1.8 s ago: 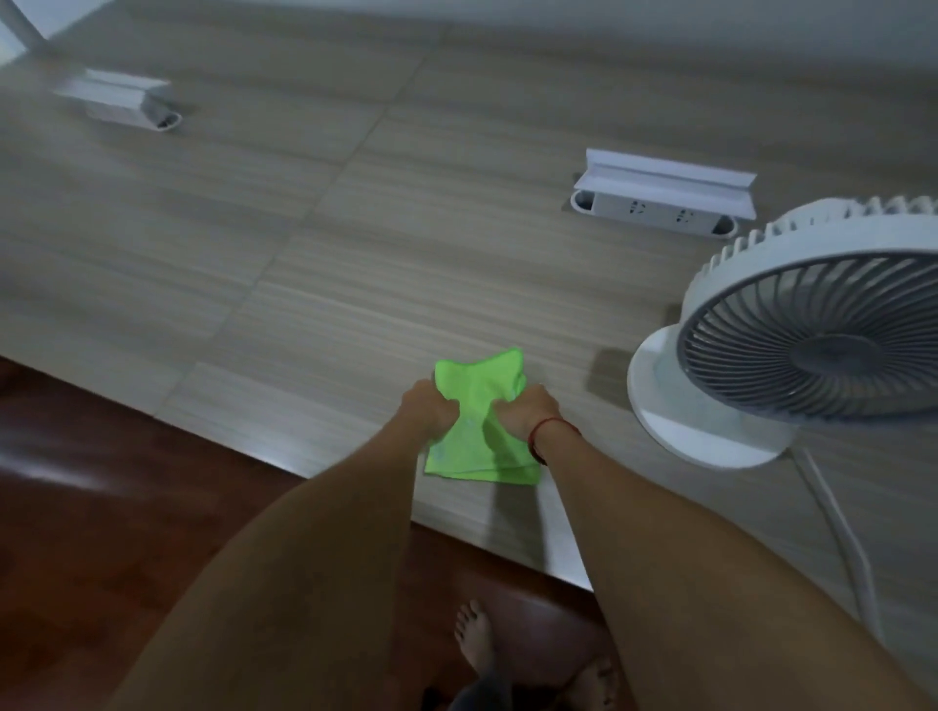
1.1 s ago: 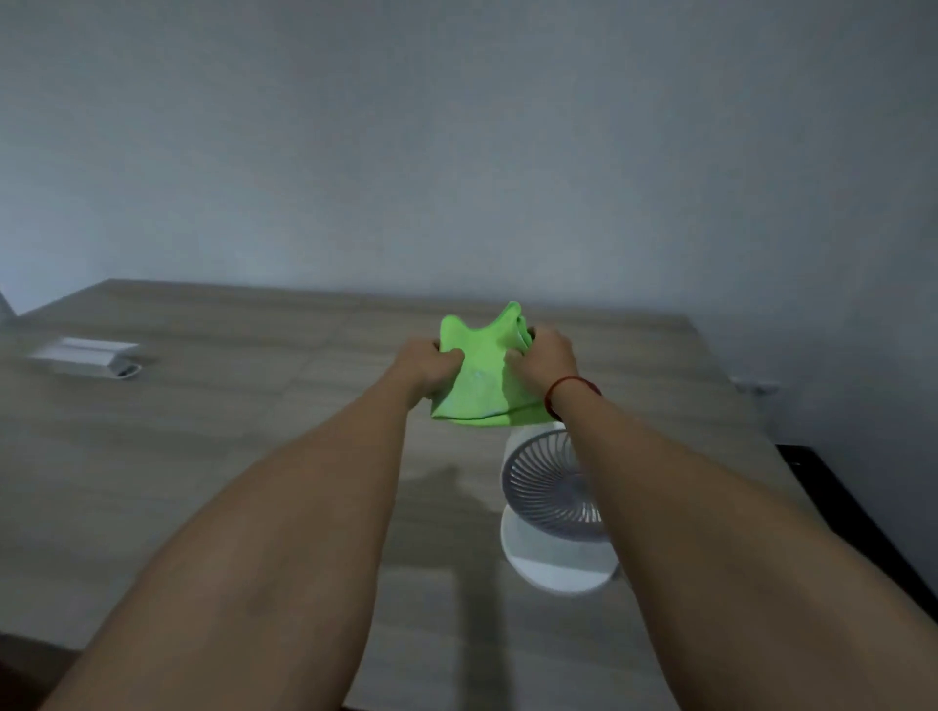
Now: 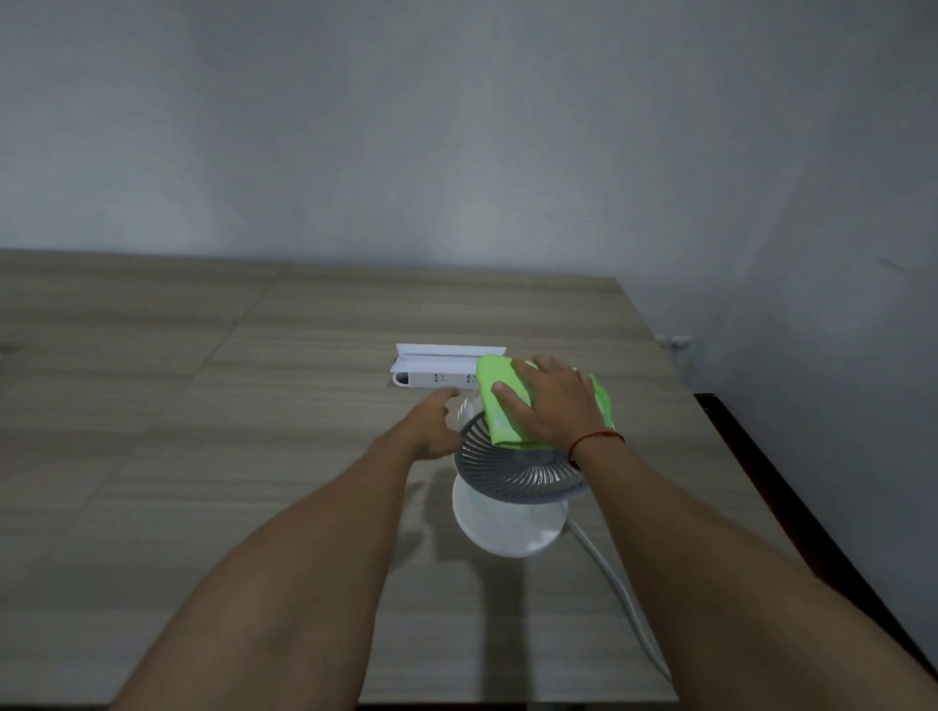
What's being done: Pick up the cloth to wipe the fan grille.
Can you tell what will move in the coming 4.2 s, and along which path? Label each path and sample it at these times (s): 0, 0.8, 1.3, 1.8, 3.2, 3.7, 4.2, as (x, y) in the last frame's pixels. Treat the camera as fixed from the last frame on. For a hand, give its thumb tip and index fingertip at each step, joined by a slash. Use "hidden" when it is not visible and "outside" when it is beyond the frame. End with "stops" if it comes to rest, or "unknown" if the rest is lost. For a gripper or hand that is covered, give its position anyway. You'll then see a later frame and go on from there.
green cloth: (535, 400) (550, 404) (540, 403) (564, 405) (565, 411) (589, 450) (567, 407)
left hand: (467, 438)/(455, 397) (496, 462)/(476, 424) (487, 464)/(472, 433) (515, 455)/(485, 386) (520, 443)/(500, 393) (520, 446)/(493, 388) (517, 439)/(495, 385)
right hand: (499, 386)/(514, 364) (537, 379)/(536, 372) (486, 393)/(499, 378) (572, 372)/(564, 379) (555, 379)/(552, 372) (611, 413)/(588, 432) (550, 375)/(540, 377)

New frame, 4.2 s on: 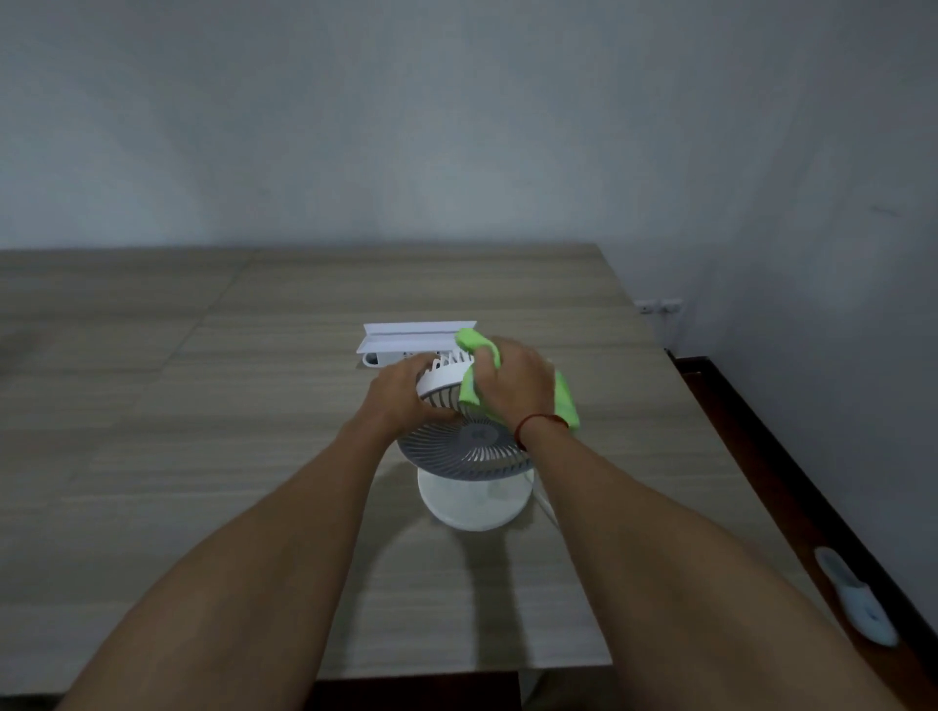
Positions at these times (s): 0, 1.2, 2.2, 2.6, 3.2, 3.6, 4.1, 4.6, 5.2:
green cloth: (507, 380) (474, 377) (471, 378) (460, 381) (453, 388) (474, 376) (462, 384) (459, 386) (435, 409)
white desk fan: (476, 435) (469, 438) (476, 435) (480, 433) (491, 427) (484, 428) (499, 424) (502, 424) (477, 429)
left hand: (461, 415)/(440, 361) (443, 435)/(426, 393) (439, 454)/(425, 423) (442, 451)/(428, 419) (427, 450)/(420, 428) (447, 451)/(433, 419) (451, 472)/(440, 442) (455, 469)/(441, 440) (408, 360)/(425, 376)
right hand: (484, 347)/(482, 350) (438, 366)/(454, 347) (418, 380)/(437, 373) (402, 389)/(428, 377) (391, 413)/(414, 399) (418, 370)/(437, 364) (416, 415)/(439, 409) (392, 404)/(427, 395) (449, 367)/(456, 375)

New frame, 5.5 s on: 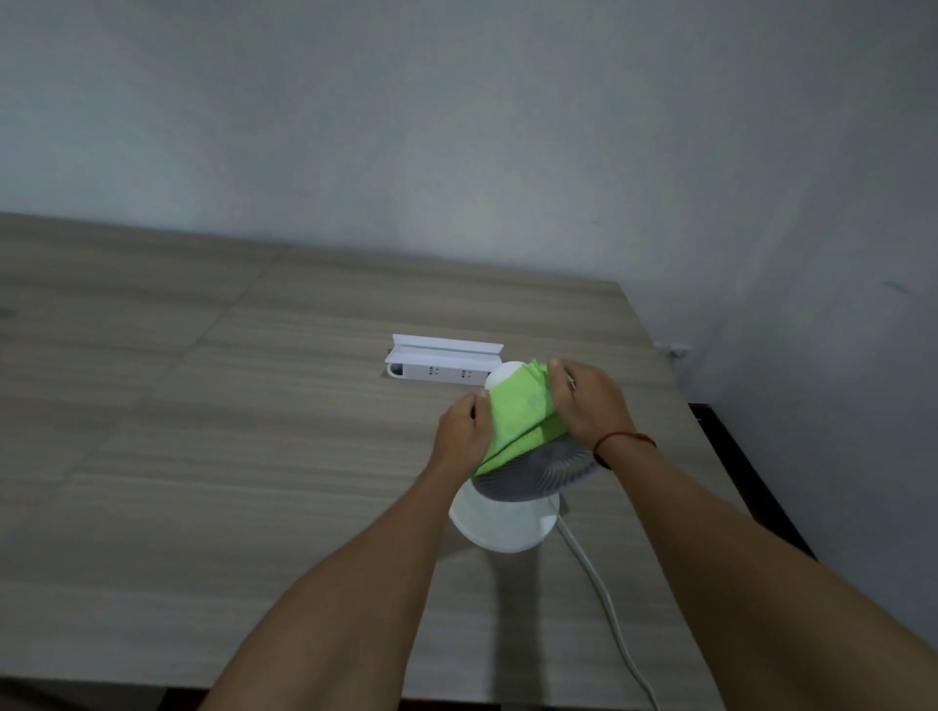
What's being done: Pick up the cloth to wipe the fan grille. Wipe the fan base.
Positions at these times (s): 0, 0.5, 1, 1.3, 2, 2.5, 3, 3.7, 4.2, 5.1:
green cloth: (519, 415) (521, 411) (508, 412) (477, 429) (463, 471) (461, 425) (507, 406) (493, 418) (497, 423) (408, 408)
left hand: (480, 394)/(486, 423) (510, 390)/(508, 393) (489, 391)/(495, 381) (452, 414)/(464, 415) (448, 440)/(481, 446) (431, 411)/(453, 419) (497, 385)/(496, 366) (466, 394)/(480, 402) (470, 397)/(481, 388) (371, 370)/(368, 372)
right hand: (555, 364)/(554, 390) (560, 379)/(552, 383) (555, 371)/(550, 381) (549, 374)/(546, 384) (548, 373)/(546, 382) (548, 370)/(548, 377) (553, 367)/(546, 388) (521, 359)/(525, 384) (497, 410)/(527, 427) (419, 384)/(428, 386)

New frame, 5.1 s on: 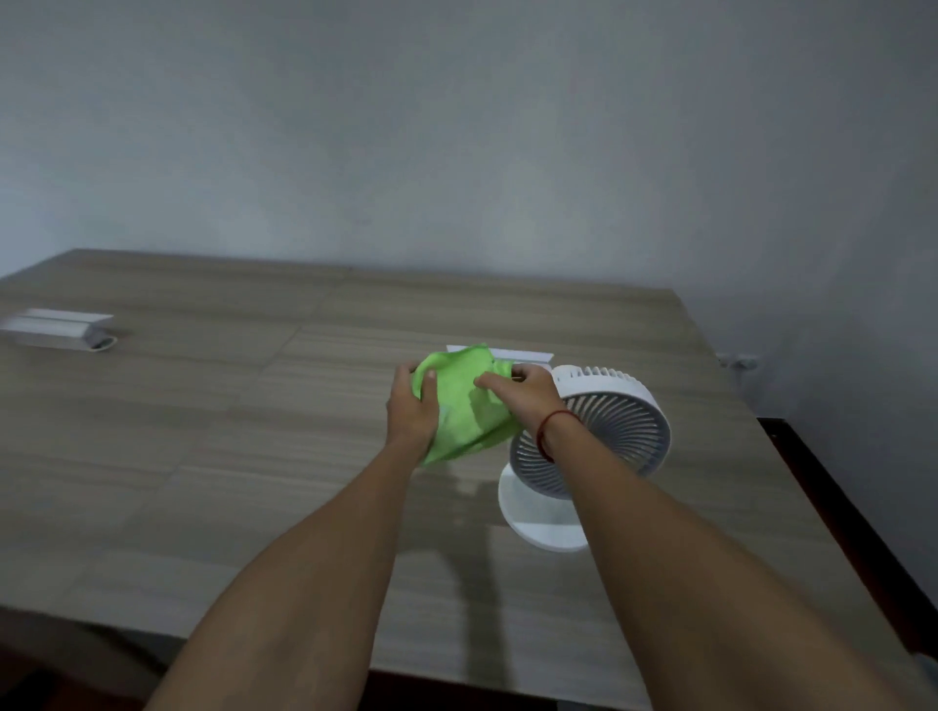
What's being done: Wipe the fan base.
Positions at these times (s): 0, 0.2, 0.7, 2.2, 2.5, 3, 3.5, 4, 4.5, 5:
green cloth: (463, 405) (447, 444) (500, 533) (565, 536) (557, 535) (589, 539) (577, 536) (588, 546) (590, 548) (583, 552)
white desk fan: (586, 447) (586, 447) (586, 447) (586, 447) (586, 447) (584, 448) (584, 449) (578, 454) (563, 464) (563, 473)
left hand: (430, 370)/(427, 372) (418, 407)/(412, 403) (468, 510)/(459, 491) (502, 493)/(497, 482) (501, 492)/(496, 482) (502, 493)/(491, 480) (502, 492)/(489, 481) (498, 493)/(489, 483) (511, 516)/(489, 497) (507, 523)/(493, 516)
right hand: (472, 381)/(481, 384) (458, 435)/(469, 435) (532, 532)/(529, 512) (547, 527)/(549, 503) (516, 531)/(525, 504) (561, 521)/(561, 500) (540, 523)/(539, 502) (552, 533)/(551, 513) (557, 532)/(556, 518) (546, 543)/(543, 523)

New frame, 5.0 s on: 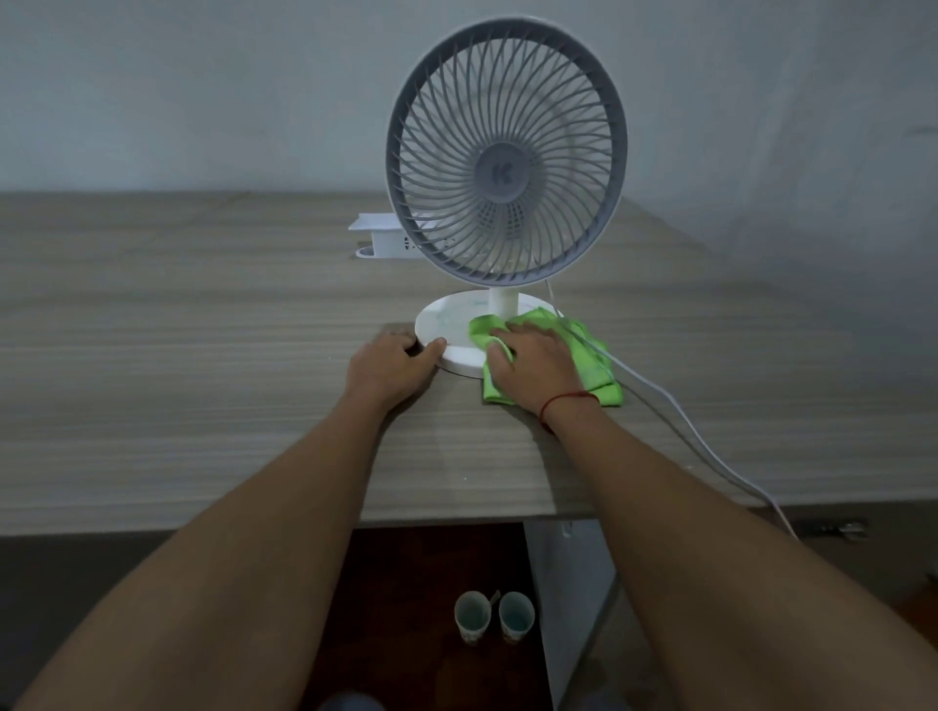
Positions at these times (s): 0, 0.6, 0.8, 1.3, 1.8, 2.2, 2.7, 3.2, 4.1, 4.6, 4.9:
green cloth: (548, 358) (552, 351) (562, 350) (538, 354) (526, 354) (545, 355) (556, 358) (533, 352) (498, 353) (460, 346) (451, 335)
white desk fan: (504, 191) (508, 188) (530, 192) (548, 191) (554, 190) (555, 191) (555, 196) (552, 197) (548, 195) stops
left hand: (440, 340)/(423, 353) (425, 306)/(430, 323) (431, 323)/(440, 336) (442, 339)/(442, 344) (447, 336)/(445, 335) (442, 329)/(442, 342) (459, 288)/(473, 311) (446, 272)/(465, 293) (513, 345)/(496, 331) (493, 328)/(472, 306) (478, 318)/(458, 304)
right hand: (495, 345)/(490, 343) (503, 331)/(498, 337) (515, 328)/(512, 335) (479, 347)/(473, 330) (468, 350)/(460, 327) (487, 352)/(481, 331) (506, 346)/(496, 346) (473, 344)/(470, 326) (561, 339)/(554, 335) (550, 336)/(547, 329) (550, 340)/(547, 334)

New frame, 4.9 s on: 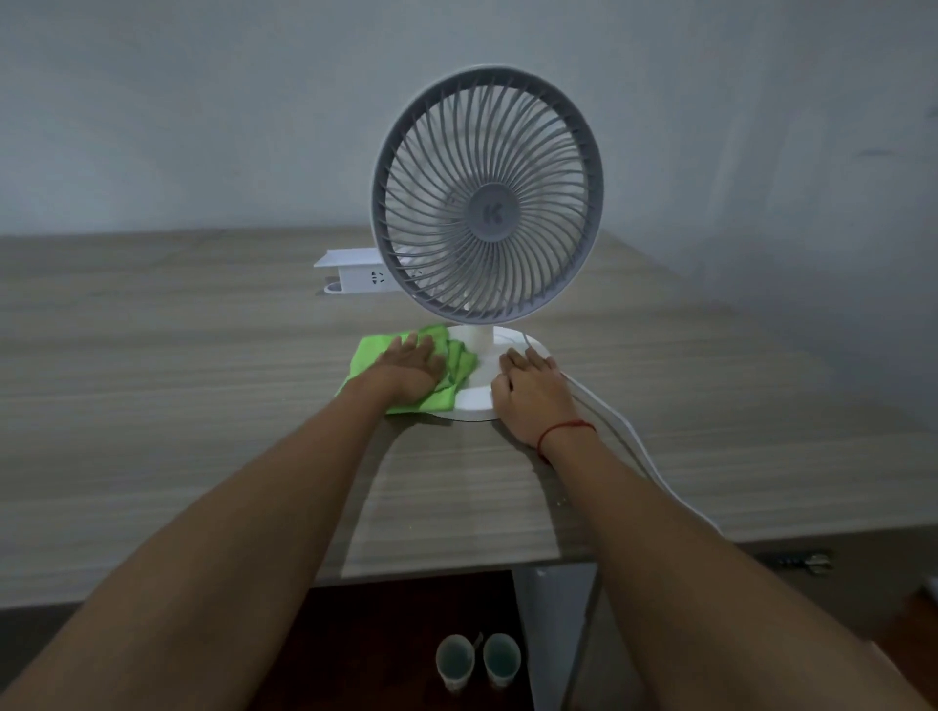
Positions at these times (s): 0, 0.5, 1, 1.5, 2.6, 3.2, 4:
green cloth: (413, 371) (430, 369) (423, 373) (428, 377) (418, 391) (408, 412) (419, 368)
left hand: (438, 353)/(421, 339) (452, 350)/(450, 335) (460, 356)/(457, 340) (464, 354)/(452, 344) (450, 370)/(446, 349) (445, 386)/(415, 363) (453, 347)/(438, 335)
right hand: (505, 375)/(508, 367) (501, 373)/(528, 339) (503, 378)/(522, 352) (502, 374)/(518, 355) (496, 380)/(511, 375) (499, 383)/(511, 373) (535, 369)/(531, 365)

